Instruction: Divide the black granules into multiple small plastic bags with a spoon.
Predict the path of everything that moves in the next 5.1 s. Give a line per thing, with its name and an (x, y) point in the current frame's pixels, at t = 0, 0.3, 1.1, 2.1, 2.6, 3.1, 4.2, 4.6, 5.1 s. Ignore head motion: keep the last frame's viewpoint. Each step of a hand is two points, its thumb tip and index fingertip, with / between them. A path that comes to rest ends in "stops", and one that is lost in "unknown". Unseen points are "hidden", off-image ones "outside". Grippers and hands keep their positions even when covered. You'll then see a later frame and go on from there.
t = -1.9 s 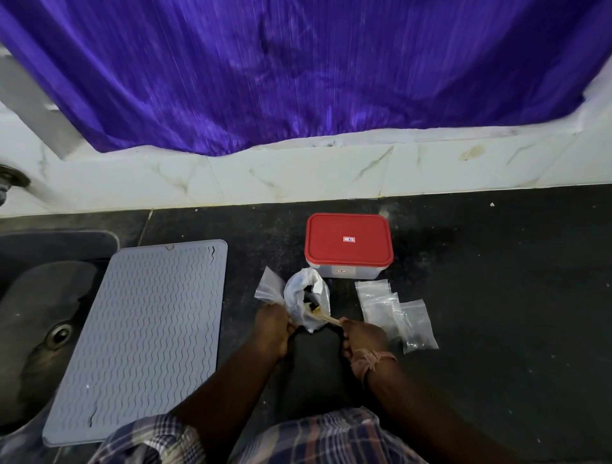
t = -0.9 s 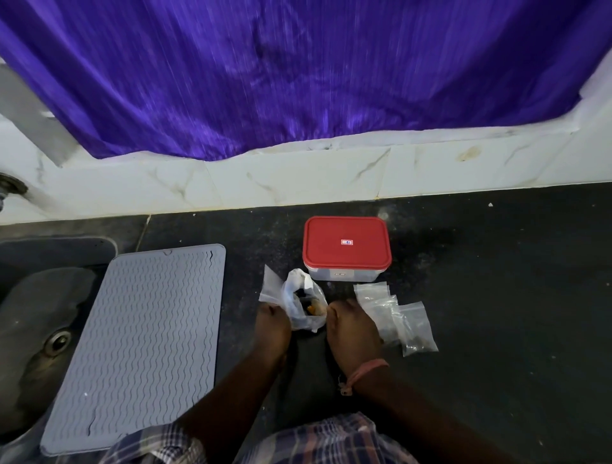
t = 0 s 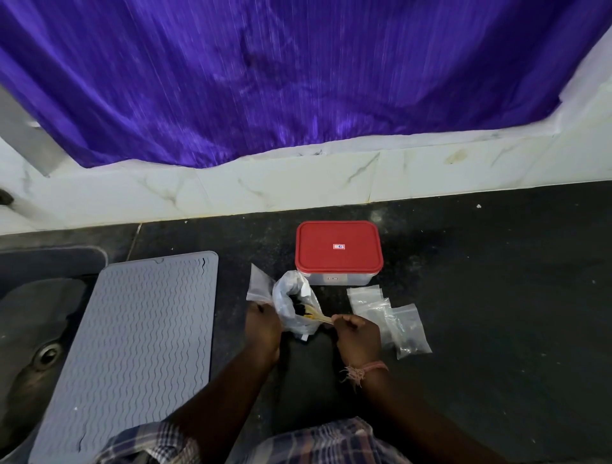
wooden spoon: (323, 319) (324, 313) (309, 300) (292, 295) (316, 296) (334, 305) (323, 307) (324, 307) (328, 318)
large clear bag with blue zipper: (297, 304) (298, 316) (298, 316) (298, 316) (298, 316) (298, 316) (309, 312) stops
small clear plastic bag: (260, 286) (252, 291) (273, 285) (280, 284) (294, 278) (266, 283) (272, 293) (266, 295) (267, 292)
left hand: (270, 305)/(273, 306) (265, 307)/(269, 309) (269, 299)/(274, 308) (275, 300)/(282, 318) (287, 291)/(284, 306) (265, 295)/(266, 302) (286, 307)/(297, 308) (285, 313)/(289, 310) (287, 304)/(295, 303)
right hand: (336, 320)/(330, 318) (340, 314)/(333, 313) (323, 299)/(317, 300) (305, 309)/(298, 304) (326, 294)/(319, 294) (347, 301)/(343, 304) (334, 322)/(331, 323) (335, 332)/(334, 325) (338, 324)/(331, 325)

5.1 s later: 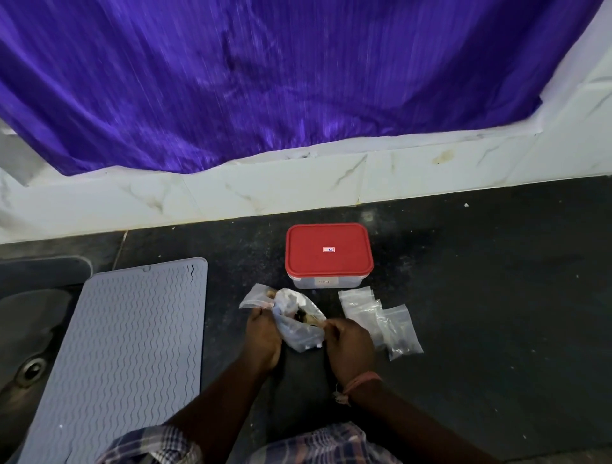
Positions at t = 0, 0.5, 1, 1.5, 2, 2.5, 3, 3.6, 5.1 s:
wooden spoon: (319, 322) (323, 323) (318, 307) (303, 298) (291, 293) (317, 319) hidden hidden (316, 314)
large clear bag with blue zipper: (298, 320) (297, 320) (291, 331) stops
small clear plastic bag: (257, 298) (253, 297) (252, 287) (265, 288) (277, 297) (273, 285) (288, 314) (324, 328) (410, 322)
left hand: (278, 309)/(286, 308) (271, 310)/(276, 309) (254, 297)/(257, 310) (273, 301)/(270, 307) (276, 300)/(271, 321) (264, 288)/(265, 301) (271, 286)/(290, 298) (323, 301)/(326, 303) (356, 343)/(363, 353)
right hand: (329, 328)/(323, 329) (336, 324)/(329, 324) (331, 308)/(324, 310) (313, 299)/(308, 306) (308, 312)/(302, 301) (326, 319)/(325, 325) (312, 285)/(308, 276) (336, 306)/(336, 299) (398, 306)/(405, 296)

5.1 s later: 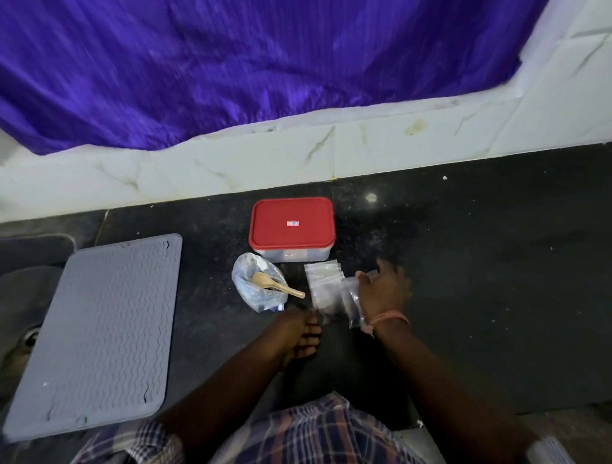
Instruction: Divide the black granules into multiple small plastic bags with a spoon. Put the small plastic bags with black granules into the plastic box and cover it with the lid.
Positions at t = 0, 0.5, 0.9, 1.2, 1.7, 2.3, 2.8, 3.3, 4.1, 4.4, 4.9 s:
wooden spoon: (277, 285) (283, 287) (357, 252) (355, 252) (342, 256) stops
large clear bag with blue zipper: (258, 283) (256, 279) (255, 281) (254, 285) (249, 304) (232, 310) (226, 307) (233, 293) (210, 277) (239, 266) (247, 288)
small clear plastic bag: (365, 292) (353, 296) stops
left hand: (315, 312)/(322, 322) (262, 285)/(280, 306) (256, 297)/(261, 307) (254, 306)/(254, 311) (233, 298)/(234, 292) (219, 290)/(219, 291) (223, 286)/(231, 286) (216, 294)/(215, 286) (187, 281)/(183, 273) (236, 293)/(221, 299) (225, 282)/(234, 280)
right hand: (359, 277)/(369, 268) (301, 293)/(297, 295) (367, 267)/(363, 265) (363, 256)/(363, 262) (263, 275)/(269, 279) (239, 296)/(252, 298) (231, 308)/(238, 294) (261, 281)/(261, 278) (250, 289)/(237, 280) (292, 262)/(291, 257) (276, 250)/(262, 245)

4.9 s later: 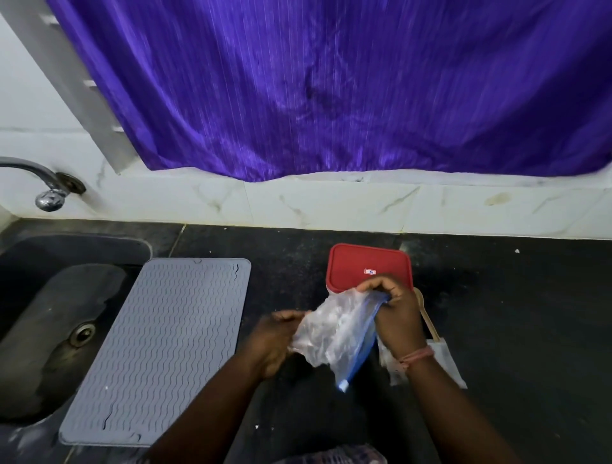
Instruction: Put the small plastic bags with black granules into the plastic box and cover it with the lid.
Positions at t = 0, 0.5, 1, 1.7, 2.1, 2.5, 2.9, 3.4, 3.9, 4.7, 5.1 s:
large clear bag with blue zipper: (338, 334) (341, 327) (317, 296) (335, 282) (353, 273) (333, 289) (326, 299) (336, 337) (313, 302) (315, 300) (306, 327)
left hand: (308, 321)/(313, 320) (315, 314)/(319, 312) (260, 280)/(276, 292) (306, 304)/(308, 315) (286, 314)/(298, 325) (287, 304)/(296, 306) (290, 326)/(296, 312) (298, 297)/(307, 313) (270, 282)/(285, 295) (313, 307)/(315, 286) (307, 299)/(317, 298)
right hand: (368, 299)/(359, 292) (368, 296)/(370, 286) (357, 295)/(370, 277) (360, 292)/(370, 275) (384, 283)/(397, 268) (365, 291)/(363, 304) (377, 267)/(369, 271) (376, 273)/(380, 297) (354, 290)/(346, 295) (333, 283)/(323, 271) (311, 295)/(298, 284)

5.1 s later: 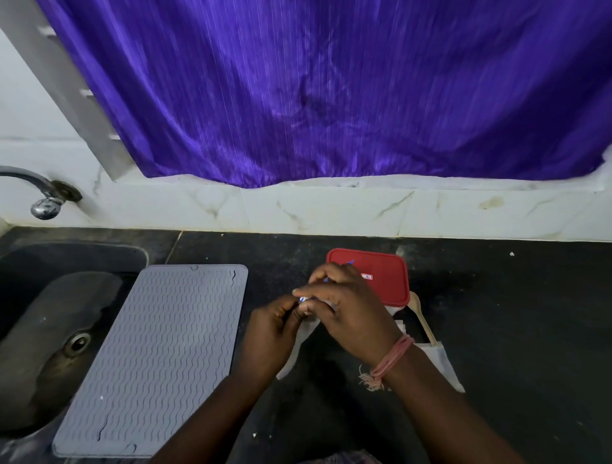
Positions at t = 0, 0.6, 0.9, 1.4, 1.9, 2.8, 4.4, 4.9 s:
large clear bag with blue zipper: (302, 333) (300, 331) (292, 328) (289, 334) (282, 296) stops
red plastic lid: (369, 277) (369, 277) (369, 277) (369, 277) (369, 277) (369, 277) (377, 274) (448, 253)
left hand: (303, 305)/(313, 303) (290, 296)/(301, 294) (266, 286)/(285, 282) (240, 278)/(251, 297) (259, 328)/(264, 332) (275, 327)/(279, 317) unknown
right hand: (307, 300)/(295, 290) (301, 291)/(294, 288) (321, 288)/(321, 289) (320, 288)/(326, 276) (317, 239)/(316, 260) (290, 332)/(286, 311) (346, 281)/(346, 283) (474, 248)/(479, 245)

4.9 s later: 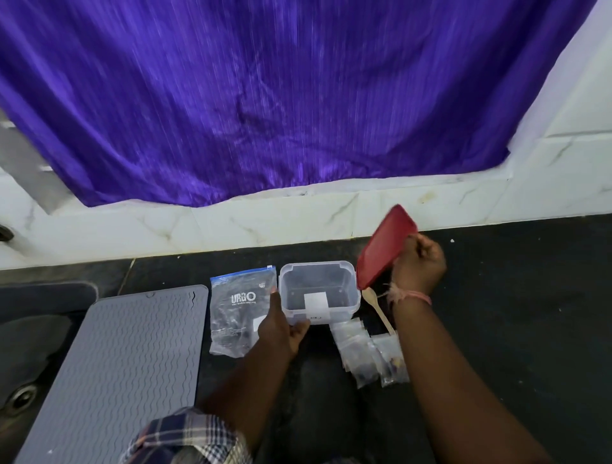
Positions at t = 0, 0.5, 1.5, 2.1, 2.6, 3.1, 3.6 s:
red plastic lid: (385, 246) (404, 284) (398, 291) stops
small clear plastic bag: (360, 357) (360, 357) (355, 344) (340, 287) (296, 298) (302, 300) (302, 300)
left hand: (288, 291)/(294, 301) (276, 303)/(295, 313) (341, 343)/(339, 341) (293, 333)/(294, 337) (277, 306)/(282, 313) (280, 302)/(282, 314) (327, 352)/(331, 357)
right hand: (409, 238)/(412, 235) (427, 305)/(428, 300) (358, 341)/(364, 339) (346, 280)/(344, 278) (301, 297)/(304, 294) (351, 300)/(351, 305) (338, 349)/(353, 339)

